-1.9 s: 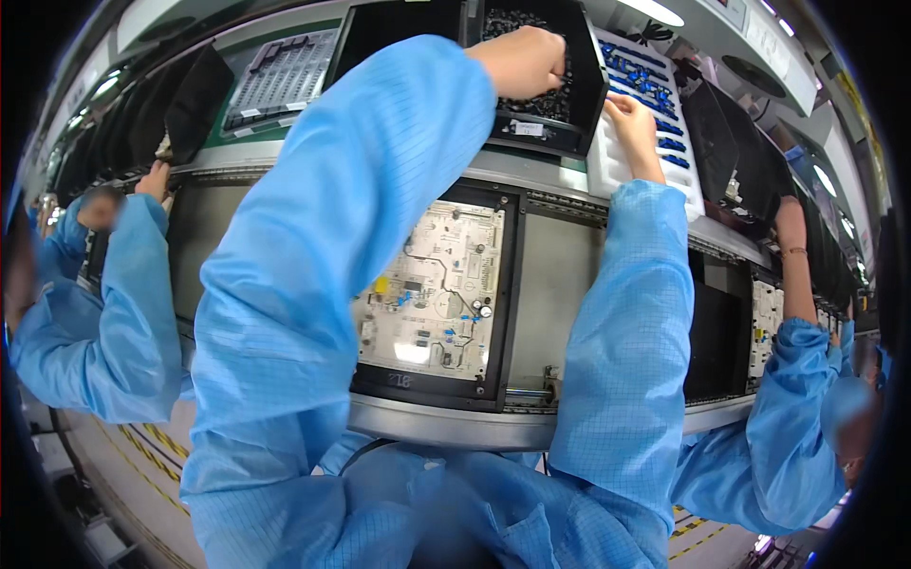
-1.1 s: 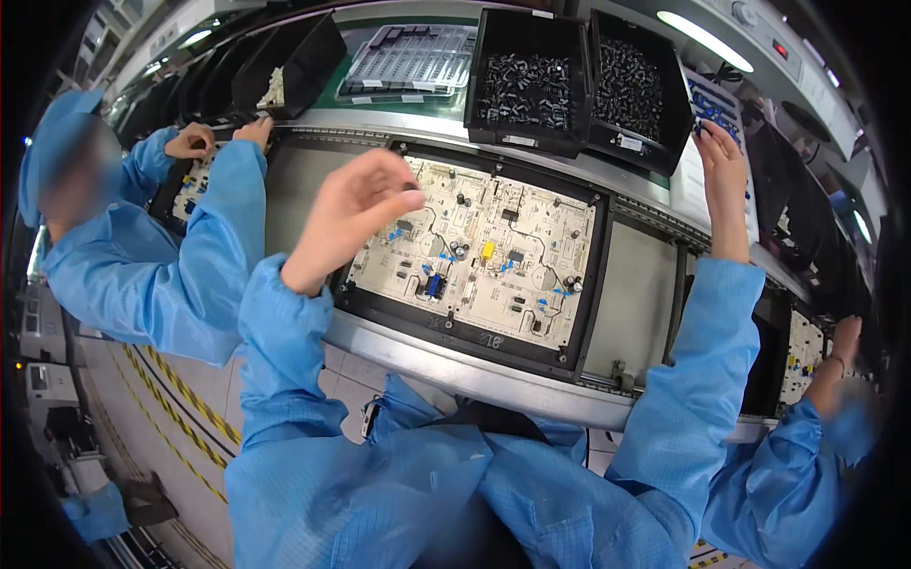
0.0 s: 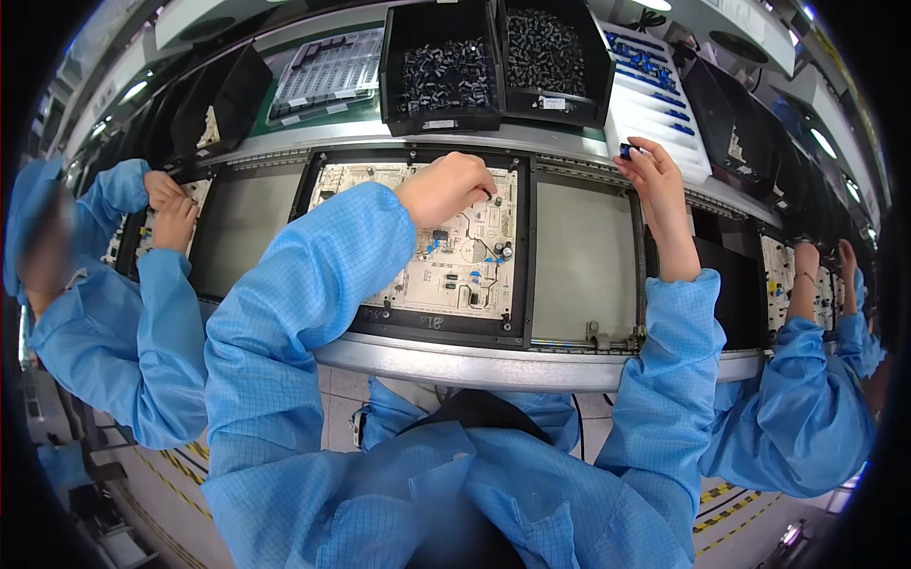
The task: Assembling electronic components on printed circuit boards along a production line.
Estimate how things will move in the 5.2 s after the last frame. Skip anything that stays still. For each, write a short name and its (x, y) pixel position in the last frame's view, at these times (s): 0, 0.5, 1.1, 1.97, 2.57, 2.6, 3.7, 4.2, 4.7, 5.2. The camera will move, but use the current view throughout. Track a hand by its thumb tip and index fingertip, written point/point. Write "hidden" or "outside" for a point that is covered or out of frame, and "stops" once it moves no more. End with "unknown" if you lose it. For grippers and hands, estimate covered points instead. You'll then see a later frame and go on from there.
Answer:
black cylindrical capacitor: (487, 195) (488, 193) (486, 201) (427, 200) (382, 202) stops
blue box-shaped component: (626, 151) (624, 152) (559, 207) (523, 248) (495, 275) (491, 278) (433, 290) (401, 288) (369, 286) (369, 286)
left hand: (484, 197)/(490, 190) (484, 195)/(488, 188) (480, 201)/(484, 194) (481, 193)/(481, 177) (490, 114)/(472, 112) (490, 113)/(473, 111) (498, 77)/(487, 67) (425, 258)/(442, 238) (498, 371)/(502, 362) (625, 199)/(627, 212)
right hand: (632, 150)/(626, 138) (629, 150)/(623, 140) (555, 226)/(554, 196) (536, 260)/(526, 231) (518, 286)/(507, 261) (514, 289)/(503, 263) (466, 302)/(460, 274) (424, 297)/(424, 268) (479, 206)/(488, 204) (627, 196)/(631, 201)

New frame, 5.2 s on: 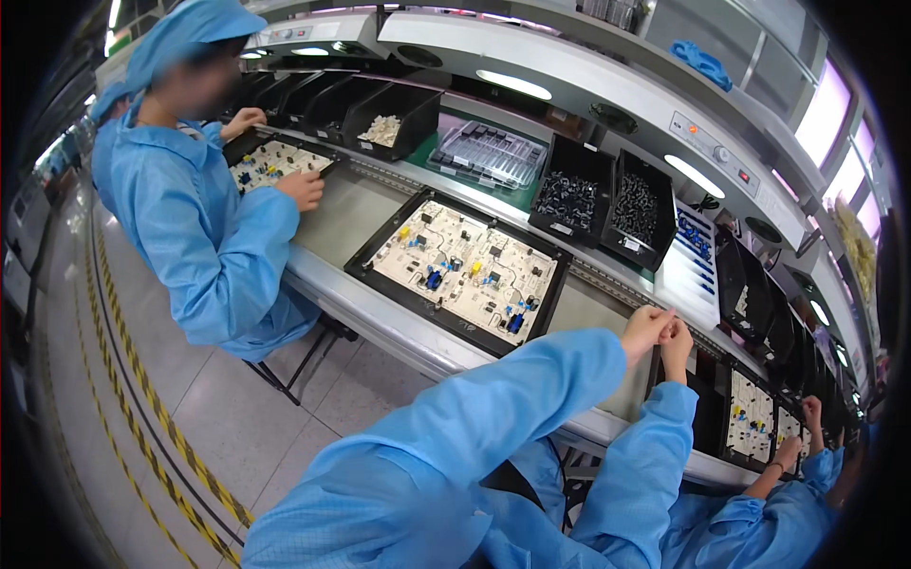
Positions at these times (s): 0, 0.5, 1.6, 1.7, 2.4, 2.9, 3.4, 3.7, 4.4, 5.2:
large black cylindrical capacitor: hidden hidden hidden hidden (629, 291) (625, 316) (621, 340) (619, 395) (611, 389) (627, 379)
blue box-shaped component: hidden hidden hidden hidden hidden (698, 254) (690, 298) (670, 306) (659, 305) (654, 310)
black carrier with cream circuit boards: (750, 417) (750, 417) (736, 403) (725, 402) (646, 359) stops
left hand: (671, 311)/(669, 323) (670, 342)/(667, 338) (666, 340)/(667, 336) (666, 338)/(664, 335) (635, 291)/(632, 283) (623, 326)/(634, 317) (631, 337)/(635, 326) (634, 388)/(639, 378) (630, 387)/(634, 378) (625, 390)/(630, 380)
right hand: (664, 322)/(666, 327) (677, 326)/(682, 323) (703, 428)/(704, 428) (684, 429)/(690, 426) (660, 290)/(662, 294) (695, 254)/(707, 258) (687, 297)/(694, 290) (668, 305)/(678, 304) (659, 308)/(674, 302) (654, 314)/(663, 297)

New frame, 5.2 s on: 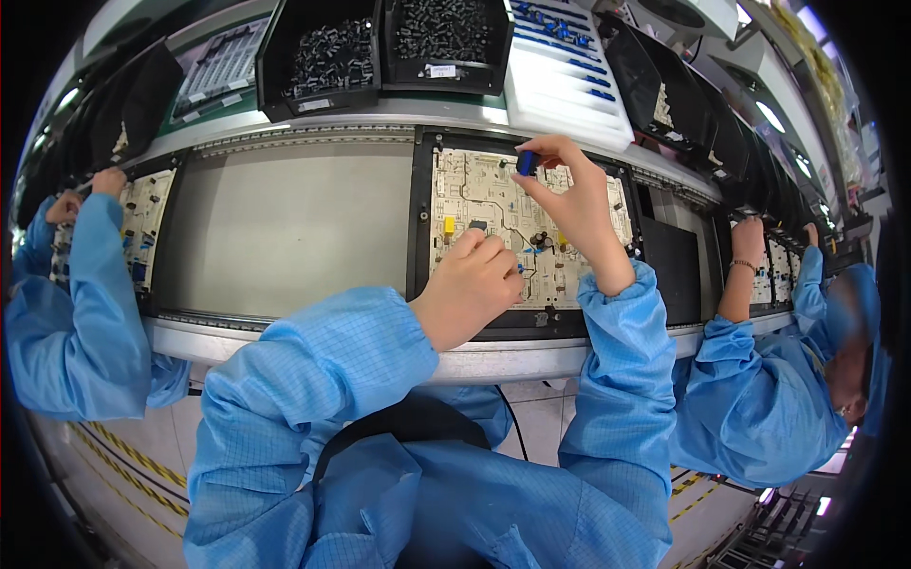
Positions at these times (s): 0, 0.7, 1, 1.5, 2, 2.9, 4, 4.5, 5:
large black cylindrical capacitor: (399, 252) (270, 219) stops
blue box-shaped component: (527, 164) (514, 197) (498, 300) (483, 305) (464, 303) (253, 265) stops
flat black rectangular component: hidden hidden hidden hidden hidden hidden (236, 46) (224, 30) (227, 172)
left hand: (508, 300)/(511, 285) (283, 103)/(266, 88) (253, 122)/(230, 95) (258, 114)/(238, 90) (249, 105)/(230, 85) (235, 54)/(237, 45) (243, 50)/(235, 43) (226, 34)/(224, 27) (238, 151)/(249, 149)
right hand: (521, 178)/(528, 148) (526, 211)/(537, 179) (540, 302)/(540, 269) (523, 309)/(526, 277) (516, 308)/(513, 277) (382, 28)/(383, 14) (376, 175)/(371, 166) (369, 178)/(367, 171) (363, 175)/(367, 161)

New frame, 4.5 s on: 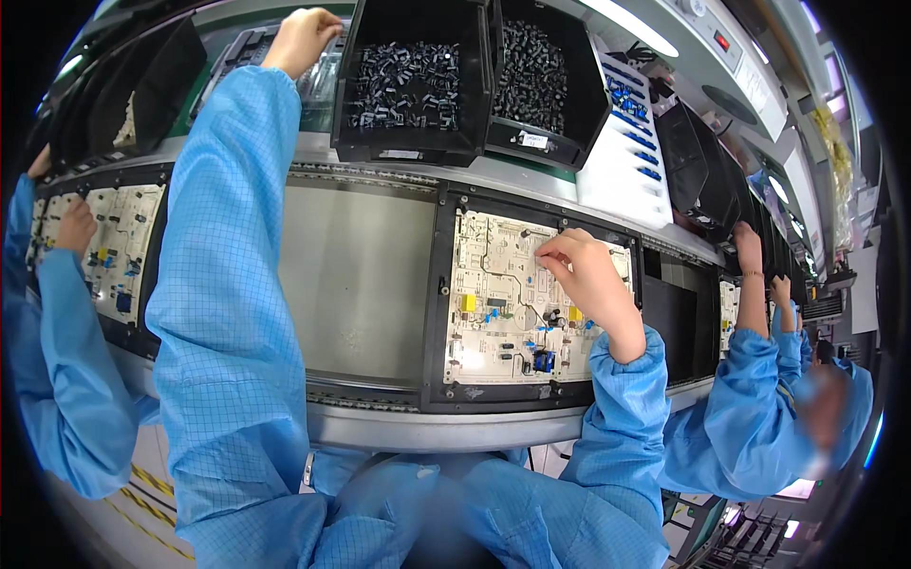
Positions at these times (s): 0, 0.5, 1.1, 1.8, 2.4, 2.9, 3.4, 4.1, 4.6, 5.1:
black cylindrical capacitor: (538, 257) (543, 261) (525, 259) (503, 256) stops
flat black rectangular component: (340, 28) (457, 267) (426, 243) (480, 250) (457, 248) (426, 246) stops
black cylindrical capacitor: hidden hidden (519, 93) (607, 236) (607, 233) (620, 240) (598, 261) (598, 267) (589, 272) (589, 266)
flat black rectangular component: hidden hidden hidden hidden hidden hidden hidden hidden (353, 39) (403, 64)
left hand: (336, 33)/(331, 23) (456, 229)/(456, 223) (431, 226)/(449, 210) (475, 243)/(475, 233) (455, 242)/(454, 233) (445, 232)/(445, 216) (339, 130)/(339, 123) (281, 29)/(283, 25) (343, 44)/(344, 37) (352, 41)/(352, 41)
right hand: (546, 261)/(541, 253) (545, 259)/(546, 246) (519, 93)/(524, 92) (605, 232)/(610, 227) (606, 232)/(611, 227) (621, 240)/(621, 233) (599, 262)/(599, 256) (601, 270)/(605, 265) (595, 277)/(605, 265) (546, 112)/(547, 102)

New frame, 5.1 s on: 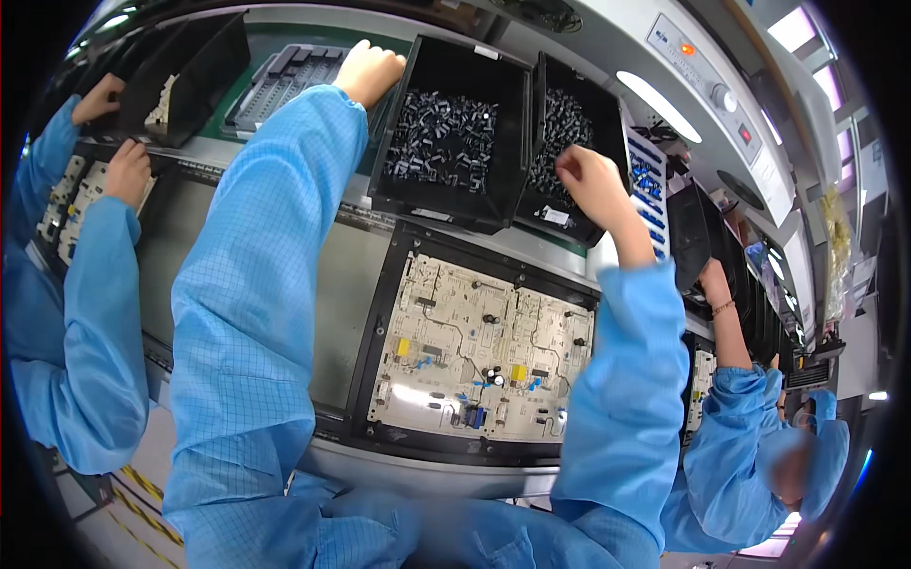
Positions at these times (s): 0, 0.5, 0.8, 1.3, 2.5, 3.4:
flat black rectangular component: (434, 113) (505, 185) (557, 248) (530, 311) (525, 326) (525, 326)
blue box-shaped component: hidden hidden hidden hidden (652, 175) (603, 412)
left hand: (385, 72)/(385, 72) (429, 18)/(415, 16) (548, 245)/(540, 235) (518, 307)/(520, 304) (514, 189)/(499, 189) (464, 148)/(469, 142)
right hand: (561, 180)/(564, 170) (556, 183)/(555, 172) (635, 155)/(631, 143) (628, 191)/(638, 183) (647, 173)/(656, 168) (599, 421)/(600, 405)

